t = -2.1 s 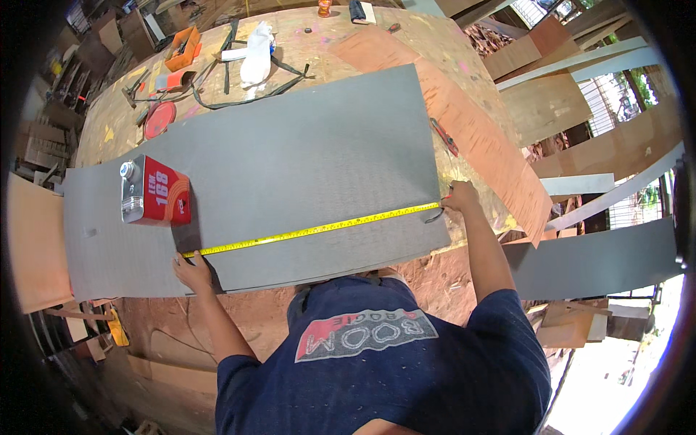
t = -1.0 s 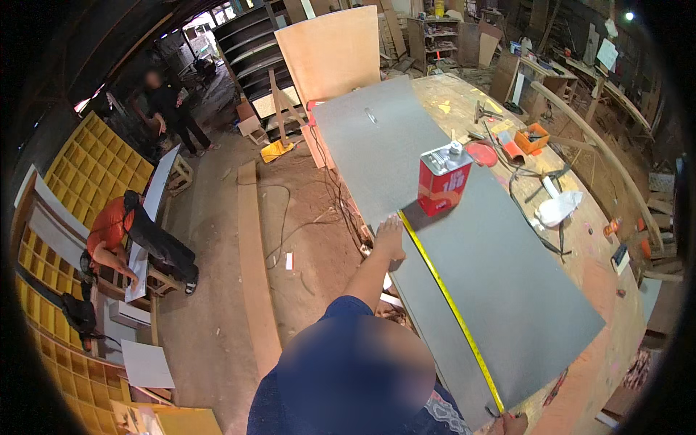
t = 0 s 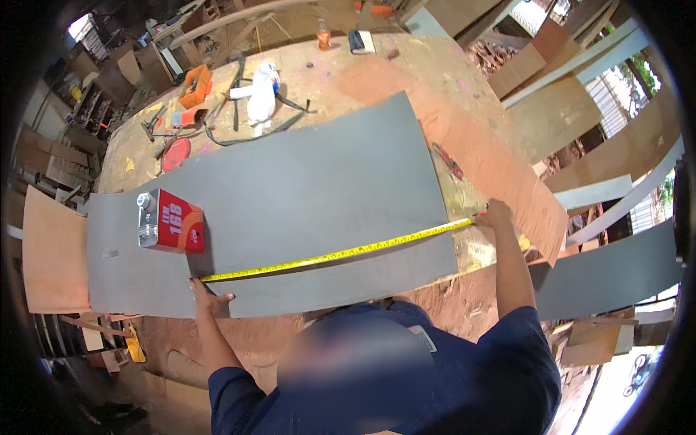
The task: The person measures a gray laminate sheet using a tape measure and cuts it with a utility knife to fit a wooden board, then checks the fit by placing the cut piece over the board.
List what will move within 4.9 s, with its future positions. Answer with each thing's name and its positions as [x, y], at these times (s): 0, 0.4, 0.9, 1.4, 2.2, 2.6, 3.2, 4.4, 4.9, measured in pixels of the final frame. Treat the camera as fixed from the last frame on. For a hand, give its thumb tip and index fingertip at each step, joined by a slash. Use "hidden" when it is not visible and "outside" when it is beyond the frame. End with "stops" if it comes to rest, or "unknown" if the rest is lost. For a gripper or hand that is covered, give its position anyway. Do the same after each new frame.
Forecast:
red tape measure with yellow blade: [481, 217] [467, 220] [458, 223] [449, 224] [460, 225] stops
black pen: hidden hidden hidden hidden [431, 237] [427, 241] [427, 242] [426, 243] [447, 228]
right hand: [475, 221]/[490, 209] [461, 227]/[477, 210] [447, 223]/[465, 207] [449, 214]/[446, 197] [428, 225]/[420, 240] [417, 243]/[415, 243] [417, 244]/[415, 244] [416, 245]/[413, 244] [431, 223]/[428, 219]

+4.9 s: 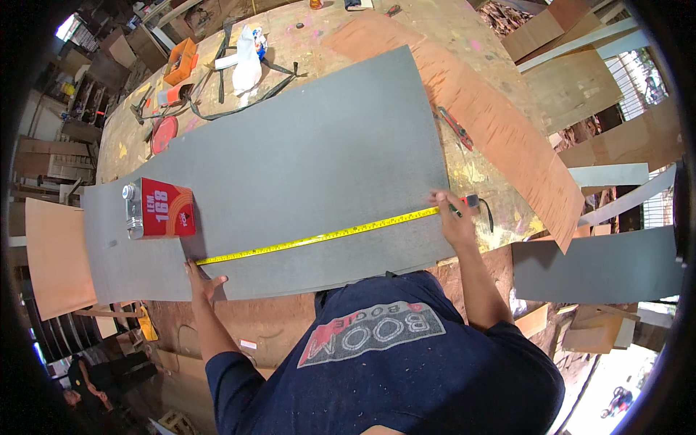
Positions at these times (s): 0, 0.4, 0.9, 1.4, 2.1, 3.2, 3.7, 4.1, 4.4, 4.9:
red tape measure with yellow blade: [469, 202] [461, 203] [464, 208] [466, 205] [498, 170] [430, 75] [414, 75] [411, 82] [409, 83] [404, 64]
right hand: [434, 201]/[431, 195] [453, 211]/[462, 199] [455, 212]/[466, 202] [462, 209]/[470, 199] [488, 175]/[496, 169] [436, 84]/[446, 79] [426, 88]/[438, 84] [416, 99]/[427, 91] [418, 102]/[427, 92] [392, 93]/[397, 77]

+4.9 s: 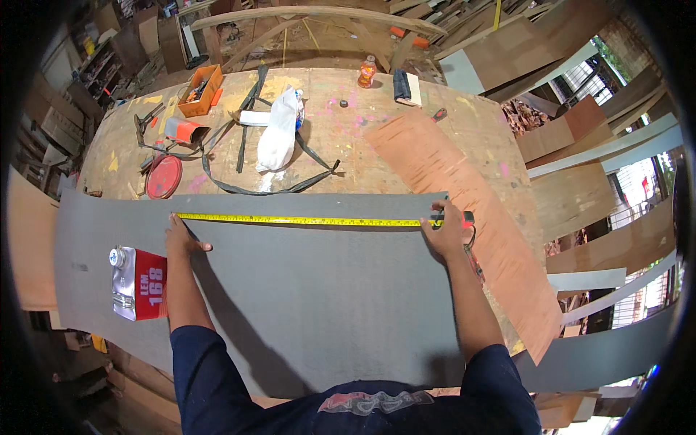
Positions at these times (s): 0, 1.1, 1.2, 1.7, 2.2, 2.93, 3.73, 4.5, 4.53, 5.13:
red tape measure with yellow blade: [465, 221] [460, 221] [460, 221] [460, 221] [460, 221] [460, 221] [460, 221] [462, 218] [463, 218] [536, 279]
black pen: hidden [412, 227] [430, 232] [435, 231] [436, 229] [430, 230] [430, 229] hidden hidden hidden
left hand: [208, 250]/[172, 212] [211, 254]/[176, 217] [211, 251]/[173, 212] [211, 249]/[180, 212] [204, 252]/[171, 212] [203, 252]/[170, 213] [203, 252]/[171, 212] [203, 253]/[170, 213] [202, 255]/[169, 214] [248, 273]/[213, 249]
right hand: [427, 222]/[436, 207] [427, 224]/[421, 230] [429, 225]/[422, 231] [435, 224]/[429, 226] [423, 230]/[417, 232] [419, 229]/[413, 232] [419, 229]/[414, 234] [448, 224]/[460, 215] [446, 225]/[458, 217] [468, 238]/[491, 238]

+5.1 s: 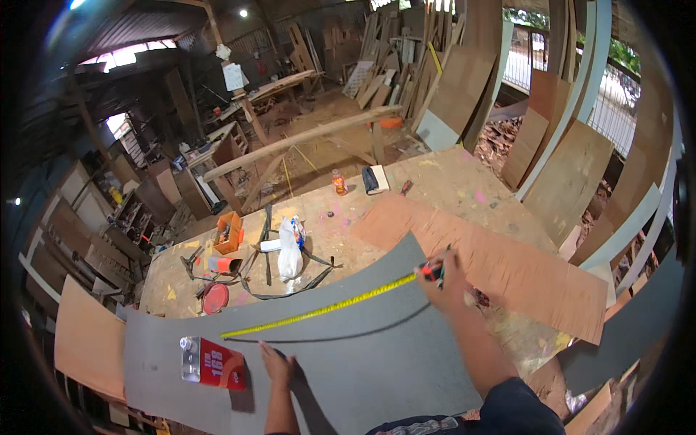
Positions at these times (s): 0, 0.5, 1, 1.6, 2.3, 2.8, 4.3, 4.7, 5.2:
red tape measure with yellow blade: [431, 271] [459, 311] [423, 379] [354, 421] [309, 414] [318, 413] stops
red utility knife: [478, 296] [478, 296] [478, 296] [478, 296] [478, 296] [465, 289] [660, 258] [642, 298] [599, 359]
long thin plywood board: [489, 261] [489, 261] [489, 261] [489, 261] [489, 261] [489, 261] [539, 240] [544, 165] [467, 230]
left hand: [294, 357]/[262, 342] [369, 410]/[343, 397] [340, 393]/[321, 375] [346, 400]/[353, 396] [338, 405]/[324, 394] [486, 391]/[452, 372] [485, 387]/[450, 370] [499, 415]/[473, 398] outside
right hand: [421, 271]/[438, 263] [445, 296]/[462, 294] [424, 352]/[437, 352] [350, 421]/[358, 400] [437, 368]/[437, 356] [474, 302]/[474, 293] [652, 255]/[658, 255] [642, 292]/[647, 294] [575, 365]/[577, 372]

